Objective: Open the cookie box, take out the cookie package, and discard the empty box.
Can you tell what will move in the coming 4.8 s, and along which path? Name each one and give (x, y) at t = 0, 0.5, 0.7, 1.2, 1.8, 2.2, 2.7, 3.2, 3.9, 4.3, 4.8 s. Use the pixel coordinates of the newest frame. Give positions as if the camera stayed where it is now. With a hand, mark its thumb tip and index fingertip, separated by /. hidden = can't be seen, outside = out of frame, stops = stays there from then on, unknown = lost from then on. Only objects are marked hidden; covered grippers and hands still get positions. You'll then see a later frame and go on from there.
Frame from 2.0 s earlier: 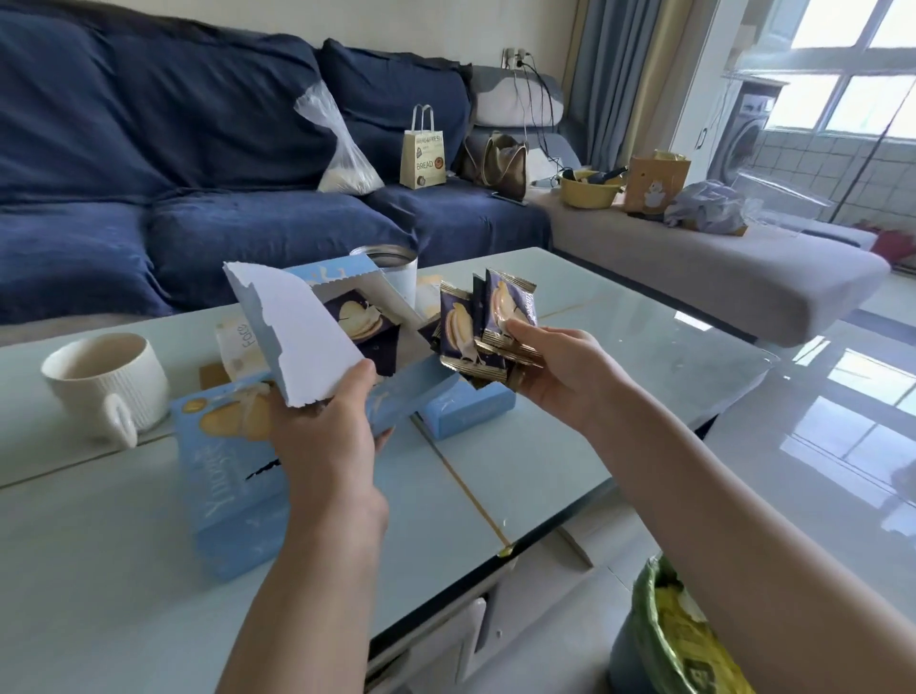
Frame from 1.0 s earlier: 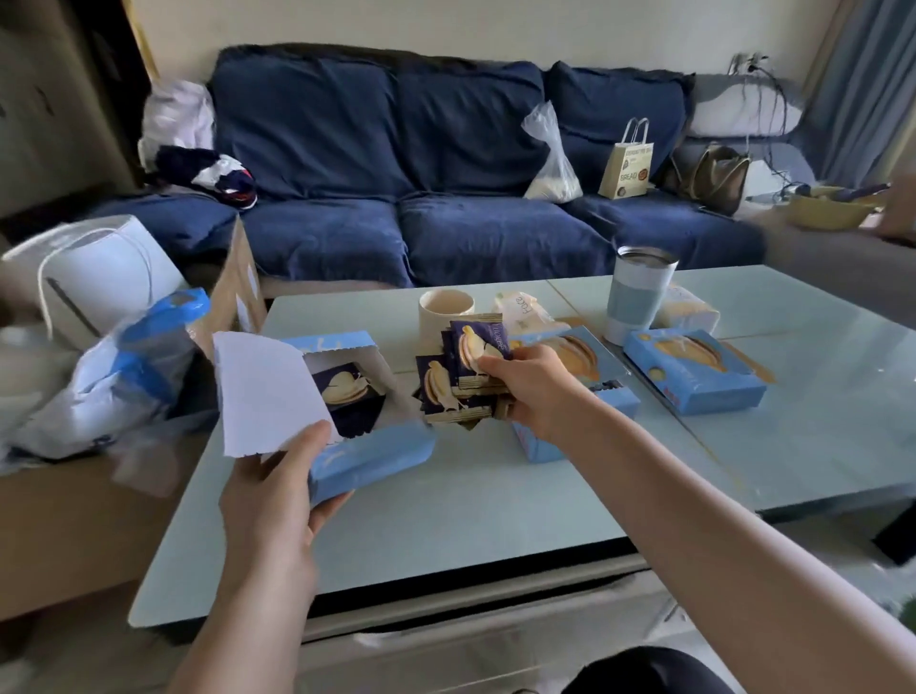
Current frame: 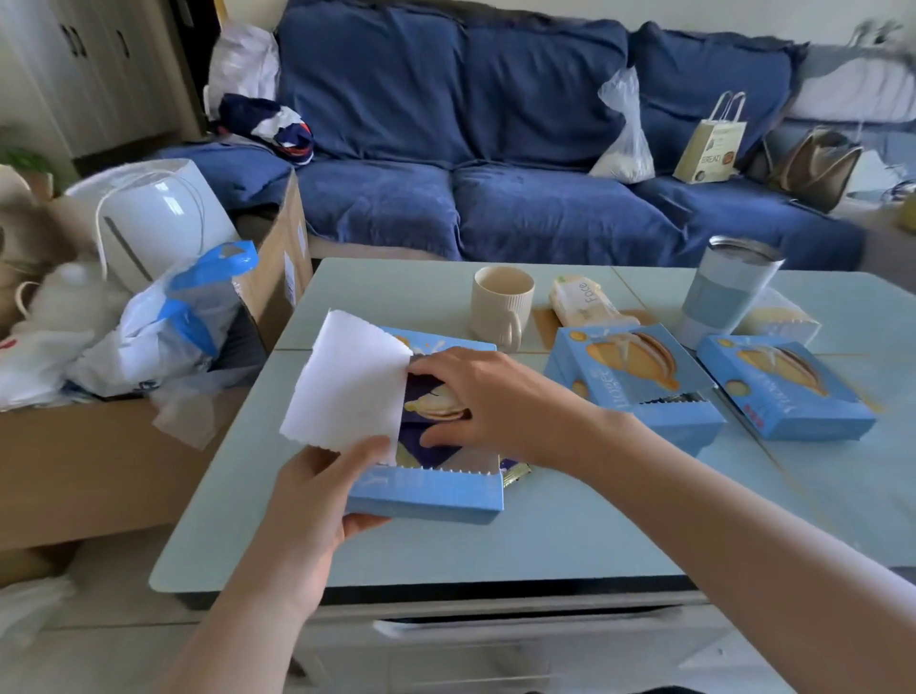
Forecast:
light blue cookie box: (415, 429) (419, 426) (418, 435) (395, 418) (389, 425) (427, 419) (533, 407) (861, 478) outside outside outside
bunch of purple cookie packets: (429, 415) (433, 427) (437, 428) (483, 344) (492, 408) (499, 405) (508, 402) (517, 398) stops
left hand: (390, 451)/(381, 439) (394, 444)/(393, 429) (396, 451)/(395, 432) (366, 436)/(355, 427) (349, 433)/(349, 439) (407, 451)/(393, 410) (542, 430)/(486, 371) outside/(827, 430) outside outside outside
right hand: (423, 431)/(403, 376) (419, 454)/(429, 395) (442, 446)/(433, 395) (465, 373)/(477, 322) (494, 404)/(510, 379) (493, 370)/(492, 404) (662, 334)/(596, 379) outside outside outside outside

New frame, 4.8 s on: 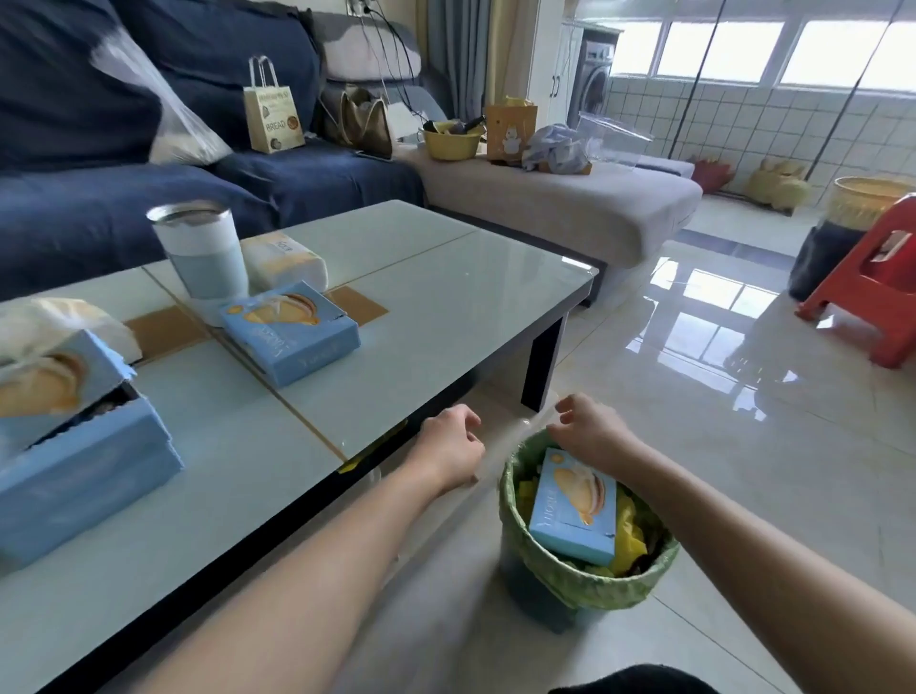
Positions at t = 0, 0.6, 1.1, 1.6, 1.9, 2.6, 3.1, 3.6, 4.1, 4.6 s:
light blue cookie box: (289, 331) (289, 331) (289, 331) (288, 333) (292, 336) (293, 320) (299, 352) (330, 433) (330, 446) (318, 444)
left hand: (471, 437)/(478, 420) (258, 345)/(266, 339) (206, 308)/(224, 305) (248, 329)/(247, 338) (266, 331)/(261, 346) (268, 317)/(254, 299) (281, 312)/(288, 306) (312, 366)/(283, 363) (312, 376)/(287, 374) (318, 381)/(311, 372)
right hand: (550, 422)/(557, 405) (336, 342)/(350, 342) (329, 309)/(332, 313) (318, 312)/(333, 322) (315, 319)/(331, 323) (331, 302)/(312, 309) (352, 325)/(342, 304) (324, 374)/(368, 373) (330, 383)/(351, 379) (343, 378)/(349, 386)

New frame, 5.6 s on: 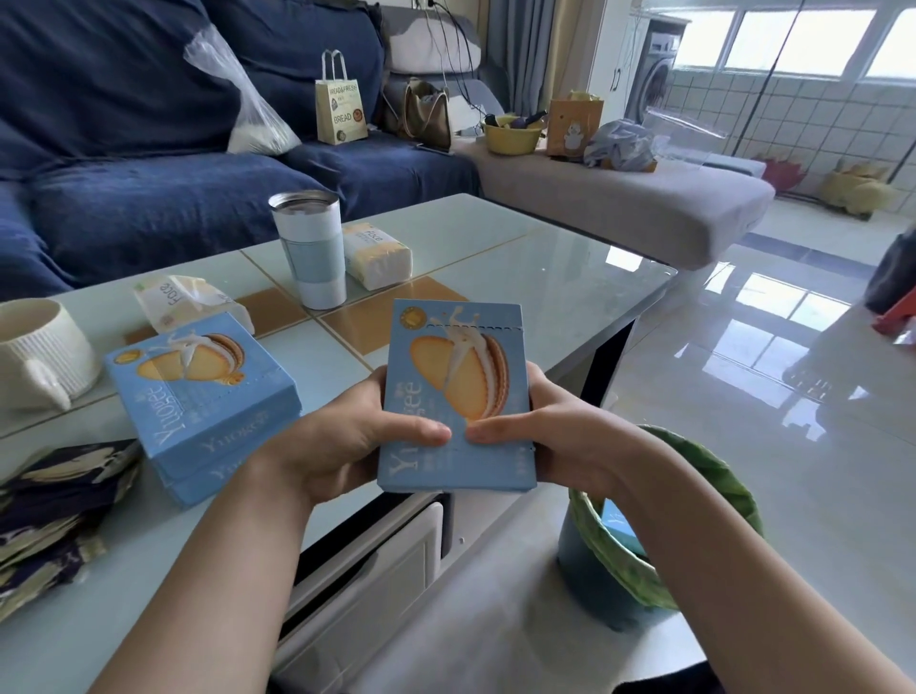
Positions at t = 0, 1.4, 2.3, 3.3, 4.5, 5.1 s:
light blue cookie box: (457, 395) (443, 386) (443, 393) (451, 389) (471, 387) (473, 384)
left hand: (454, 442)/(446, 389) (454, 430)/(430, 367) (450, 395)/(414, 372) (445, 392)/(395, 356) (466, 402)/(417, 350) (453, 380)/(413, 356)
right hand: (465, 442)/(474, 372) (466, 436)/(469, 368) (483, 375)/(471, 373) (507, 360)/(517, 355) (527, 359)/(533, 354) (496, 350)/(507, 304)

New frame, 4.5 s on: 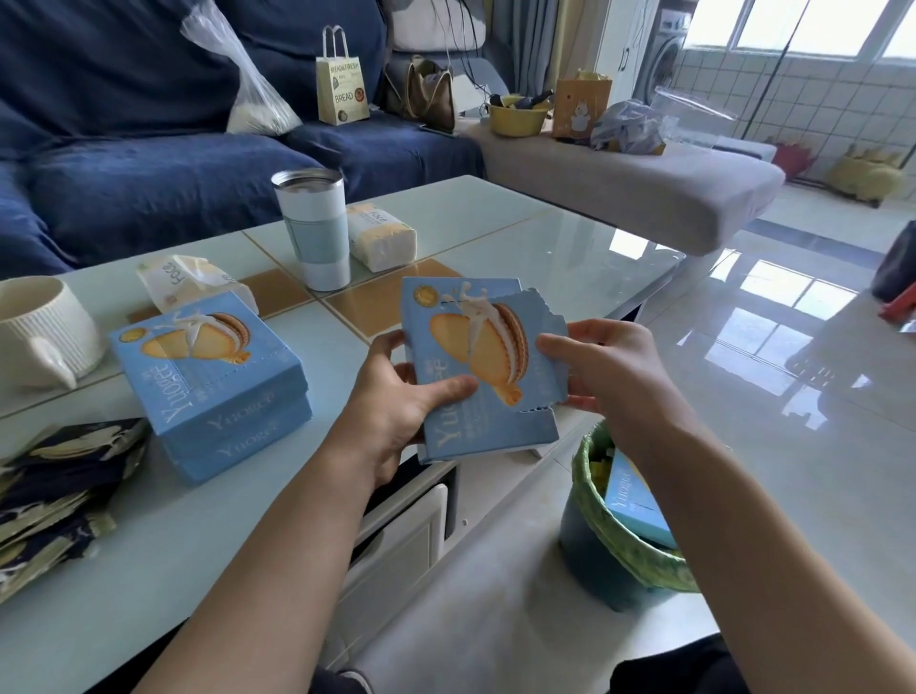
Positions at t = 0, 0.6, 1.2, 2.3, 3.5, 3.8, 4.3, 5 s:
light blue cookie box: (479, 368) (481, 364) (416, 340) outside outside outside outside outside
left hand: (475, 382)/(425, 330) (461, 360)/(420, 337) (462, 371)/(409, 301) outside outside outside outside outside
right hand: (536, 340)/(542, 335) (505, 329)/(517, 283) (371, 312)/(386, 261) outside outside outside outside outside

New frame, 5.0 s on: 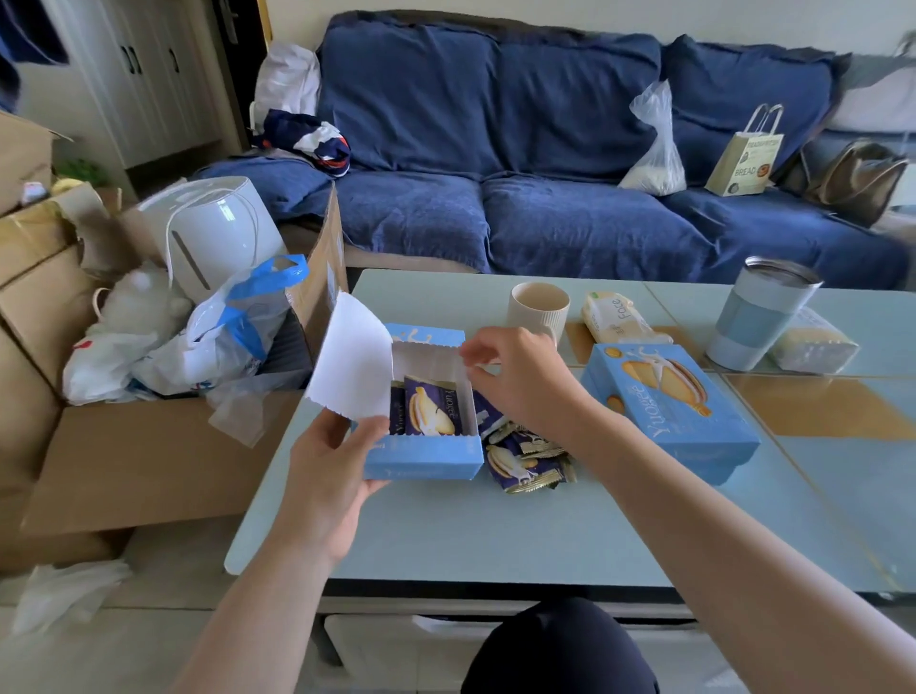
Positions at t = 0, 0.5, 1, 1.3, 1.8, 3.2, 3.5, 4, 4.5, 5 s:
light blue cookie box: (415, 403) (444, 411) (459, 424) (464, 434) (430, 420) (530, 425) (624, 436) (886, 496) outside outside
bunch of purple cookie packets: (428, 408) (451, 418) (478, 438) (484, 451) (515, 350) hidden hidden (525, 415) stops
left hand: (386, 422)/(387, 414) (422, 434)/(422, 409) (431, 444)/(431, 411) (437, 455)/(438, 426) (402, 450)/(394, 431) (484, 434)/(483, 437) (565, 461)/(557, 411) (809, 488)/(711, 423) outside outside
right hand: (474, 362)/(463, 350) (448, 417)/(433, 397) (453, 433)/(476, 424) (454, 447)/(480, 444) (509, 327)/(518, 336) (576, 408)/(557, 412) (652, 419)/(637, 412) outside/(872, 473) outside outside

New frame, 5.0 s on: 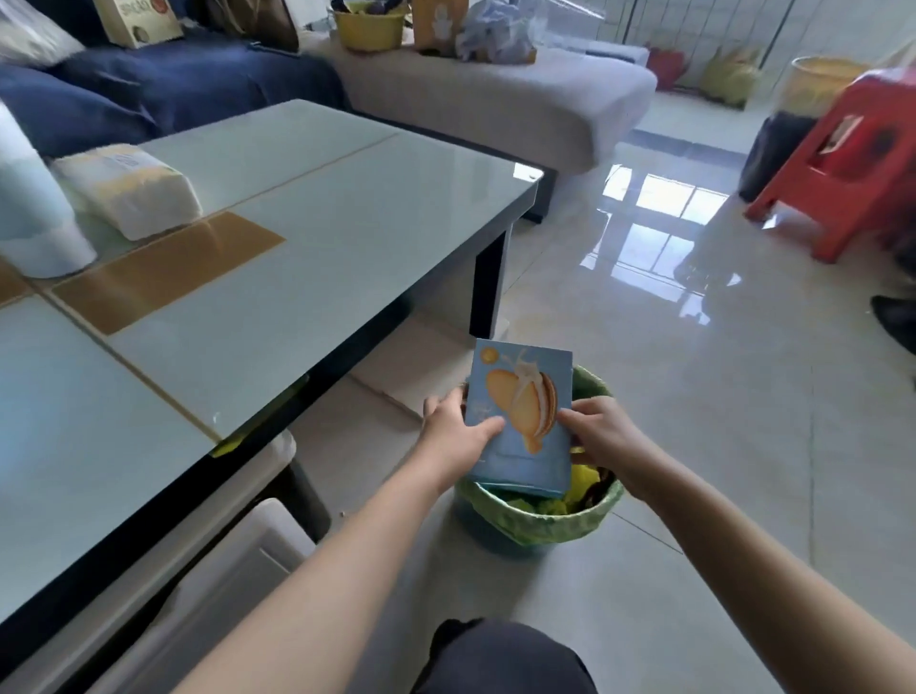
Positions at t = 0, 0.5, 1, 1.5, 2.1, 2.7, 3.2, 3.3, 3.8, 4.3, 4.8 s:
light blue cookie box: (520, 418) (532, 421) (527, 425) (474, 446) stops
left hand: (503, 414)/(480, 398) (511, 432)/(493, 418) (488, 429)/(479, 396) (358, 382)/(373, 355) outside outside outside outside outside outside (6, 431)/outside
right hand: (555, 412)/(544, 431) (567, 418)/(559, 430) (563, 419)/(571, 435) (479, 374)/(483, 358) (2, 415)/(31, 366) outside outside outside outside/(82, 314) (12, 405)/(84, 359) (15, 428)/(90, 367)

